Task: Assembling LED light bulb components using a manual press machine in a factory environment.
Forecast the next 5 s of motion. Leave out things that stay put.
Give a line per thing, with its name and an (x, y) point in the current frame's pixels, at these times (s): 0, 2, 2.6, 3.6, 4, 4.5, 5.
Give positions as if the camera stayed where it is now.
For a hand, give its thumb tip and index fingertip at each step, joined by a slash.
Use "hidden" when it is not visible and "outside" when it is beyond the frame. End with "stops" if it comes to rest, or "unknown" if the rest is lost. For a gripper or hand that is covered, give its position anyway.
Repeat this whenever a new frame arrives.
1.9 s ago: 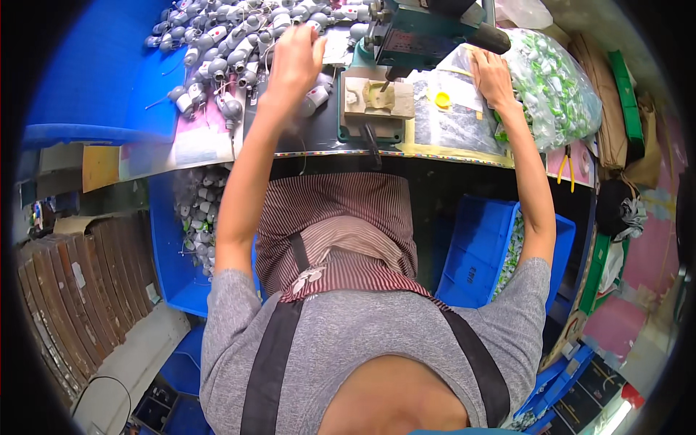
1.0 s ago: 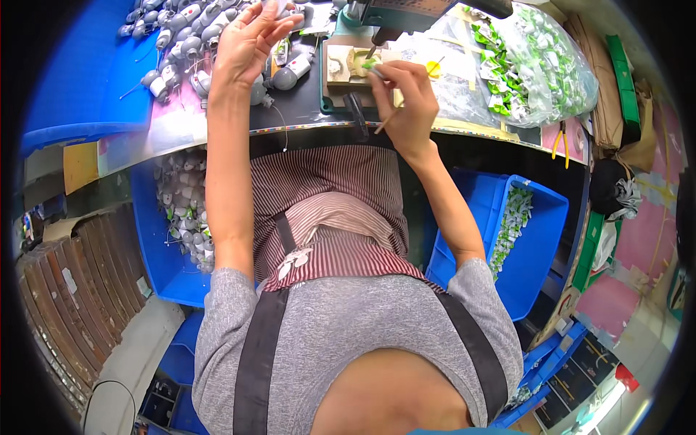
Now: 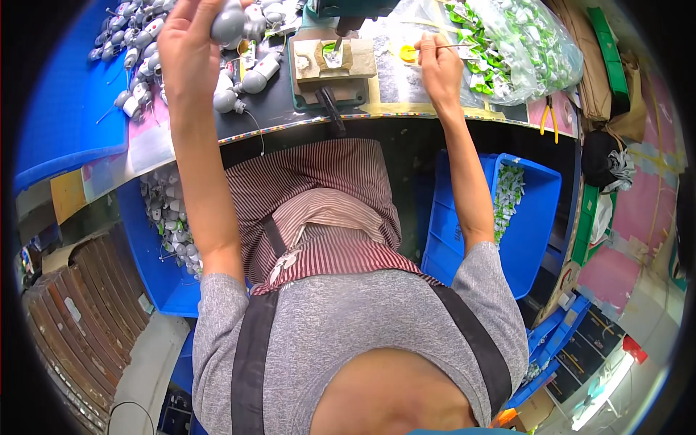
thin wooden stick: (450, 46) (499, 87) (472, 71) (454, 61) (446, 54) (445, 52) (445, 47)
grey bulb housing with wire: (229, 25) (314, 63) (307, 60) hidden hidden hidden hidden
grey bulb housing with wire: hidden hidden hidden hidden outside (288, 92) (287, 78)
small green and white component: hidden hidden hidden hidden hidden (445, 29) (427, 29)
left hand: outside (332, 52)/(323, 51) (321, 53)/(314, 53) outside outside (304, 61)/(303, 58) (314, 56)/(311, 56)
right hand: (423, 35)/(416, 48) (442, 44)/(449, 41) unknown

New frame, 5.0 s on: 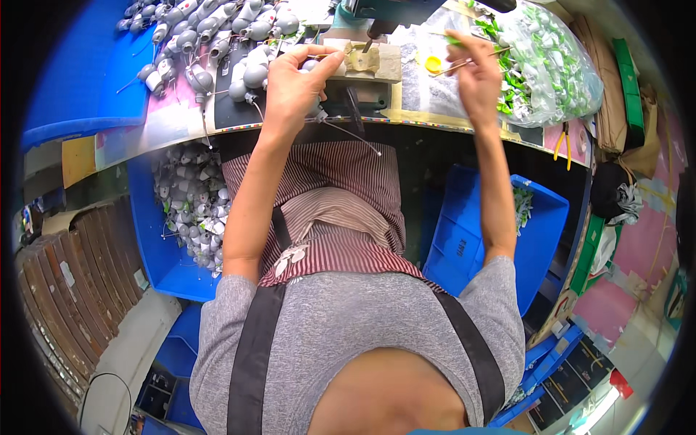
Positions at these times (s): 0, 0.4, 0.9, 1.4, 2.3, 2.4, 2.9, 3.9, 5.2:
thin wooden stick: (470, 61) (386, 97) (434, 75) (469, 61) hidden hidden hidden hidden (420, 95)
grey bulb housing with wire: (311, 74) (309, 73) (310, 72) (319, 79) (350, 97) (330, 76) (332, 63) (322, 68) hidden
small green and white component: (455, 41) (365, 68) (358, 55) (358, 55) (358, 55) (358, 55) (358, 55) (358, 55) hidden
left hand: (340, 55)/(338, 55) (337, 54)/(335, 55) (341, 56)/(337, 56) (349, 70)/(344, 68) (366, 89)/(361, 84) (357, 67)/(352, 63) (354, 54)/(347, 52) (345, 57)/(337, 54) outside
right hand: (448, 50)/(446, 31) (366, 74)/(375, 64) (462, 49)/(440, 51) (446, 48)/(446, 64) (423, 12)/(412, 30) outside/(468, 10) unknown

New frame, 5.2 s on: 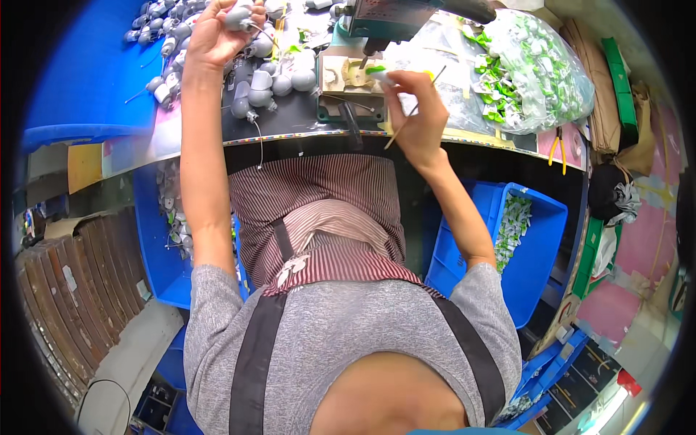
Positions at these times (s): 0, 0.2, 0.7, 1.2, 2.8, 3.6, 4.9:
thin wooden stick: (414, 108) (371, 103) (474, 77) (464, 73) hidden (492, 114) (483, 126)
grey bulb housing with wire: (238, 17) (243, 32) (309, 86) (333, 103) (339, 78) (342, 78) hidden
small green and white component: (378, 73) (359, 69) (359, 71) (359, 71) (359, 71) (359, 71) hidden
left hand: outside outside (339, 73)/(338, 73) (358, 96)/(352, 90) (351, 72)/(344, 70) (354, 74)/(347, 70) (279, 42)/(262, 31)
right hand: (389, 83)/(395, 71) (363, 98)/(358, 82) (449, 61)/(441, 66) (443, 58)/(437, 72) outside/(527, 5) (438, 79)/(446, 75) (483, 107)/(490, 107)

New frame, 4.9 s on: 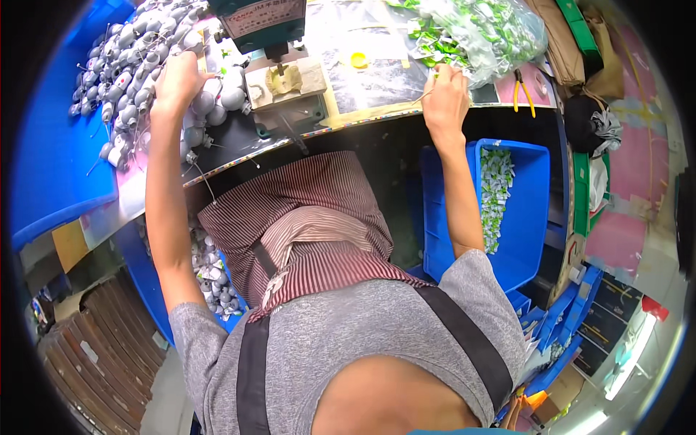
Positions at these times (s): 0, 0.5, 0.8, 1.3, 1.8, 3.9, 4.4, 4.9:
thin wooden stick: (432, 90) (430, 89) (405, 88) (309, 103) (393, 45) hidden (423, 71) hidden
metal press lever with red knob: hidden hidden hidden hidden hidden outside (403, 102) hidden
grey bulb housing with wire: hidden (124, 92) (210, 107) (237, 107) (253, 104) (265, 93) stops
small green and white component: hidden (432, 70) (392, 67) (278, 77) stops
left hand: (206, 73)/(187, 68) (121, 73)/(138, 53) (209, 77)/(221, 64) (257, 88)/(258, 90) (275, 90)/(272, 89) (276, 81)/(271, 78) (278, 80)/(270, 79) (274, 84)/(267, 81)
right hand: (426, 71)/(434, 68) (432, 75)/(437, 68) (384, 68)/(392, 58) (284, 91)/(286, 84) (377, 36)/(371, 47) outside (353, 64)/(367, 59) unknown

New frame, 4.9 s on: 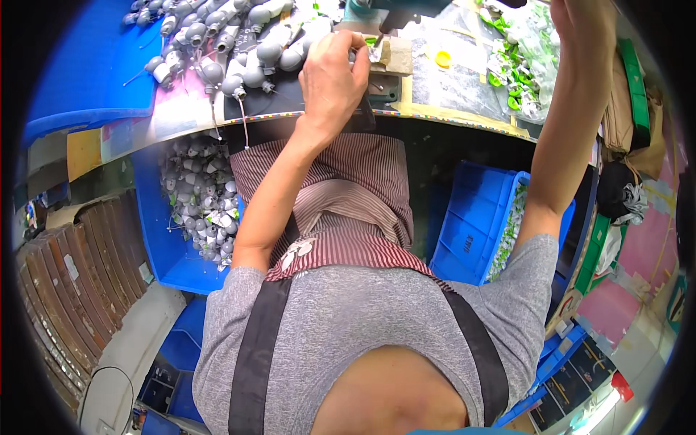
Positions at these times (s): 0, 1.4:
left hand: (364, 50)/(358, 46) outside

